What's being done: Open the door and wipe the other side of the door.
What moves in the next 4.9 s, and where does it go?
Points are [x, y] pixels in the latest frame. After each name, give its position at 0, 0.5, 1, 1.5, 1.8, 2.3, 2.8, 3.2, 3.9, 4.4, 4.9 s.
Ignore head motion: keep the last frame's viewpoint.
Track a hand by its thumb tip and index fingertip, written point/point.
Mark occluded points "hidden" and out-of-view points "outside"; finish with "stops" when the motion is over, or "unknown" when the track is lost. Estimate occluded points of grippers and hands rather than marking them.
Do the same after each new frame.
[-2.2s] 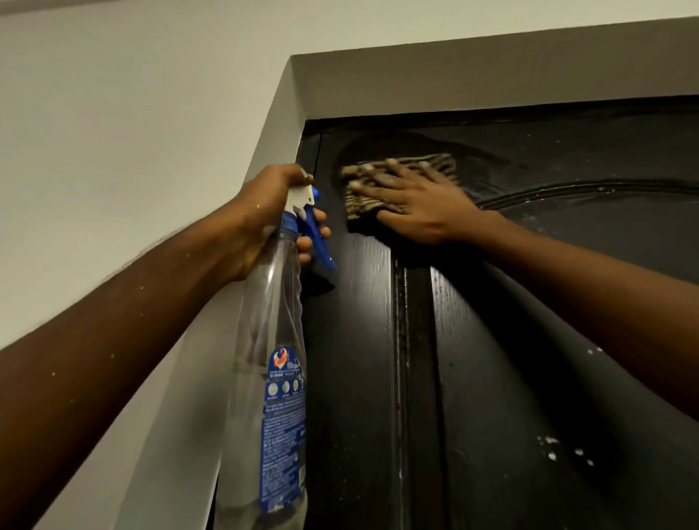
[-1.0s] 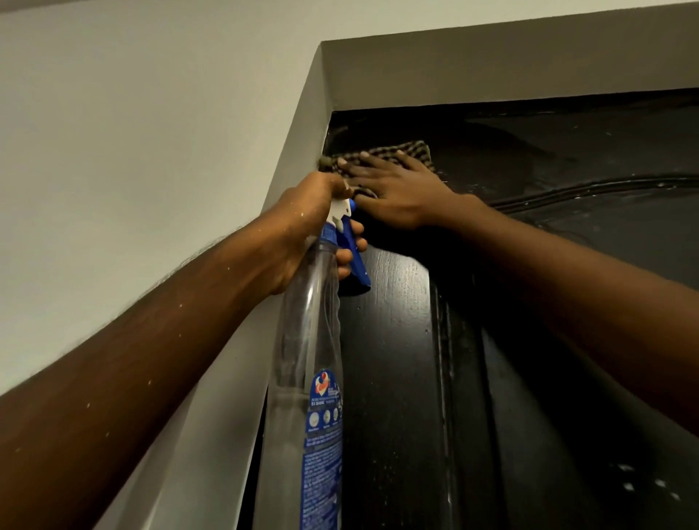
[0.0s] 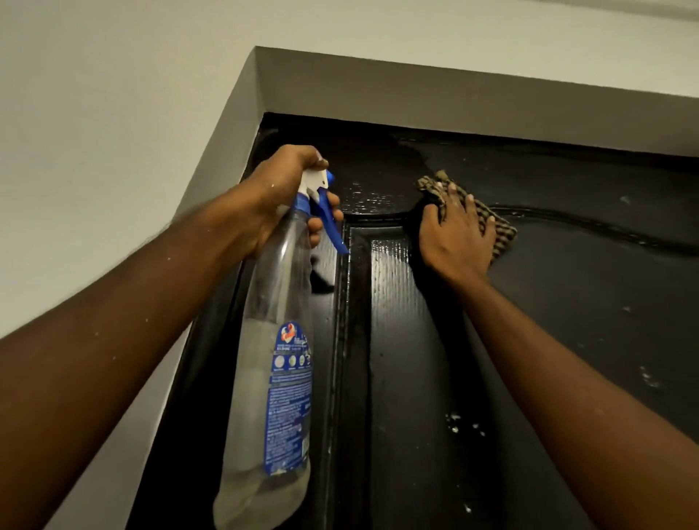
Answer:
clear spray bottle with blue trigger: [275, 344] [402, 319] [381, 310] [391, 319] [447, 332] [548, 325] [556, 323] [569, 320] [648, 338] outside outside
checkered cloth: [464, 219] [541, 202] [458, 156] [441, 181] [558, 187] [590, 183] [611, 185] [670, 190] outside outside outside
left hand: [323, 162]/[337, 188] [439, 153]/[445, 173] [416, 147]/[427, 168] [435, 151]/[443, 171] [498, 162]/[497, 179] [595, 172]/[592, 187] [606, 177]/[601, 190] [631, 172]/[624, 185] outside outside outside
right hand: [432, 206]/[446, 185] [527, 182]/[521, 176] [431, 157]/[427, 135] [413, 193]/[399, 166] [525, 182]/[531, 160] [572, 179]/[562, 156] [585, 175]/[585, 154] [651, 177]/[638, 164] outside/[689, 167] outside outside

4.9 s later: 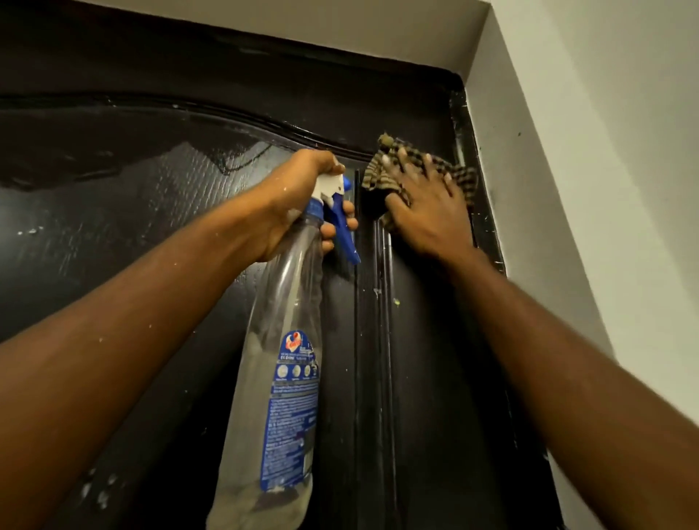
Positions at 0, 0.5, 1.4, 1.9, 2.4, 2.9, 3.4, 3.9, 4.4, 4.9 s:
clear spray bottle with blue trigger: [280, 352] [263, 385] [76, 422] [62, 415] outside outside outside outside outside outside
checkered cloth: [418, 182] [414, 226] [305, 231] [310, 195] [342, 210] [163, 228] [158, 178] [211, 165] [78, 257] outside
left hand: [343, 170]/[354, 201] [325, 187]/[338, 216] [179, 187]/[195, 220] [156, 183]/[171, 212] [101, 159]/[129, 192] outside outside outside outside outside
right hand: [388, 191]/[388, 155] [378, 246]/[386, 203] [267, 263]/[259, 215] [266, 205]/[275, 164] [303, 207]/[316, 168] [129, 265]/[125, 212] [111, 188]/[127, 145] [159, 155]/[189, 123] [37, 299]/[49, 236] outside

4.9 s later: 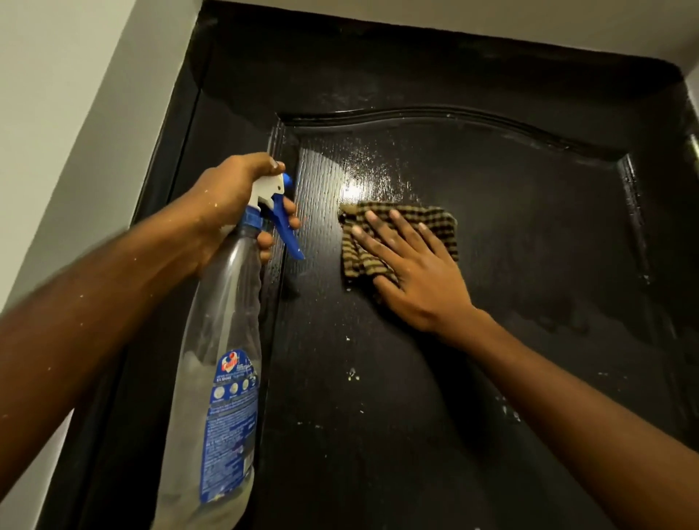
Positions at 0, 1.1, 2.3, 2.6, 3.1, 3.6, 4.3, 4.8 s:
clear spray bottle with blue trigger: [220, 358] [153, 372] outside outside outside outside outside outside
checkered cloth: [396, 243] [390, 178] [206, 180] [257, 127] [195, 212] [205, 218] [289, 258] [216, 385]
left hand: [281, 163]/[295, 189] [222, 156]/[241, 187] [22, 58]/[40, 102] [26, 72]/[40, 114] [18, 82]/[31, 127] [5, 129]/[21, 177] [64, 332]/[95, 355] outside/[34, 420]
right hand: [377, 273]/[360, 229] [356, 186]/[356, 150] [174, 203]/[169, 163] [221, 127]/[228, 93] [165, 237]/[161, 196] [174, 246]/[171, 206] [250, 252]/[266, 213] [188, 435]/[173, 373]

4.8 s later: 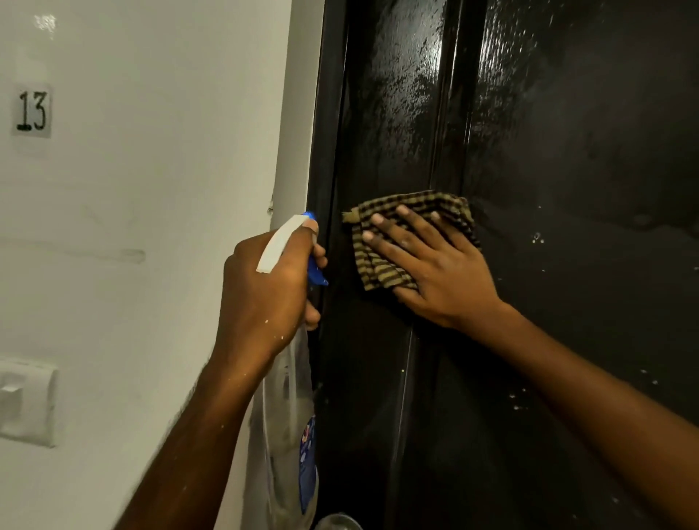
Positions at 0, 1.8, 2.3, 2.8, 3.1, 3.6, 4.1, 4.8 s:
clear spray bottle with blue trigger: [287, 388] [259, 372] [313, 402] [418, 408] [409, 388] [392, 377] [415, 374] [488, 357]
checkered cloth: [411, 240] [374, 137] [472, 281] outside [546, 211] [614, 204] [637, 272] [664, 178]
left hand: [315, 223]/[325, 246] [297, 217]/[306, 232] [356, 245]/[369, 268] [496, 256]/[494, 301] [446, 237]/[456, 272] [433, 231]/[440, 269] [459, 227]/[466, 263] [530, 216]/[534, 254]
right hand: [390, 278]/[374, 229] [341, 172]/[346, 122] [489, 262]/[469, 258] outside [500, 246]/[509, 188] [560, 214]/[602, 157] [587, 291]/[614, 234] [611, 184]/[657, 125]

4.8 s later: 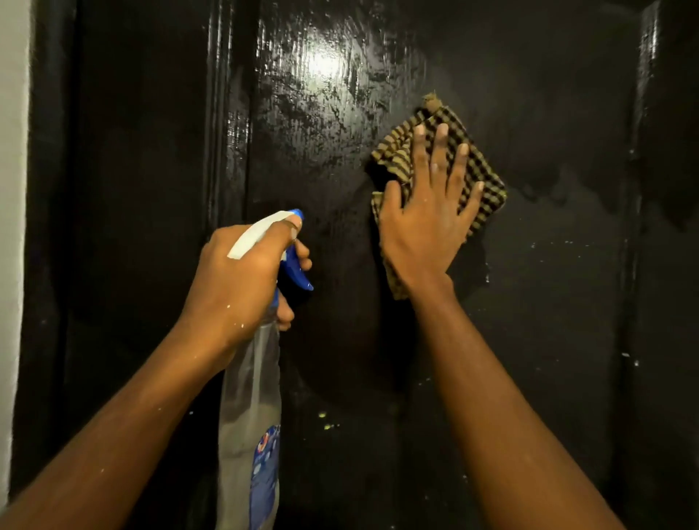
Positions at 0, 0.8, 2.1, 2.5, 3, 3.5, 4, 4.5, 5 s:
clear spray bottle with blue trigger: [251, 388] [392, 382] [370, 425] [323, 456] [351, 458] [506, 437] [616, 397] [623, 342] [628, 339]
checkered cloth: [437, 178] [581, 195] [531, 250] [544, 318] [489, 336] [606, 258] [660, 197] [655, 176] [654, 221]
left hand: [294, 215]/[310, 258] [425, 234]/[436, 269] [390, 264]/[404, 299] [350, 281]/[369, 316] [375, 289]/[390, 321] [515, 284]/[522, 316] [620, 265]/[621, 298] [665, 203]/[651, 238] [662, 204]/[652, 237]
right hand: [396, 184]/[427, 128] [551, 201]/[570, 151] [492, 261]/[520, 211] [509, 341]/[523, 286] [455, 365]/[450, 315] [577, 287]/[582, 231] [630, 211]/[638, 163] [636, 179]/[631, 139] [628, 234]/[628, 188]

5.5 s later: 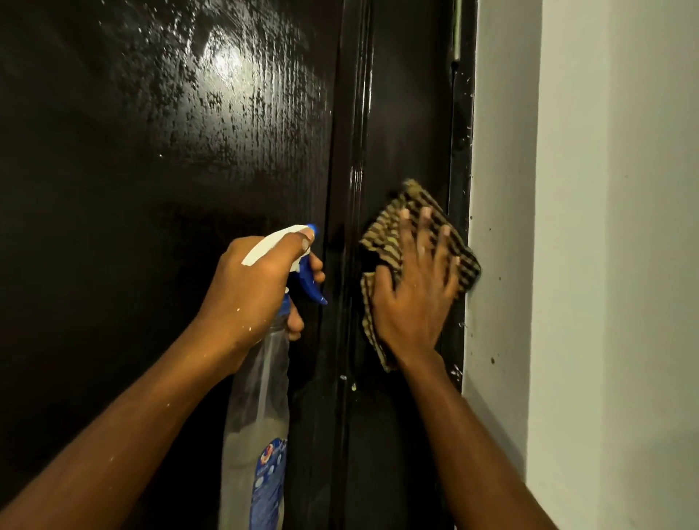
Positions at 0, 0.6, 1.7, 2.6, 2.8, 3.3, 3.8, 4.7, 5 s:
clear spray bottle with blue trigger: [258, 399] [283, 447] outside outside outside outside outside outside outside
checkered cloth: [416, 257] [418, 239] [416, 412] [365, 397] [405, 447] [407, 436] [378, 393] [232, 491] [291, 516]
left hand: [306, 227]/[323, 269] [330, 284]/[343, 320] [258, 420]/[279, 445] [250, 395]/[267, 425] [263, 393]/[281, 426] [295, 388]/[313, 413] [264, 448]/[282, 466] outside outside
right hand: [381, 263]/[409, 215] [391, 257]/[402, 206] [381, 422]/[409, 368] [319, 427]/[345, 368] [363, 465]/[393, 404] [365, 463]/[398, 402] [339, 419]/[362, 361] outside/[197, 466] outside/[284, 468]

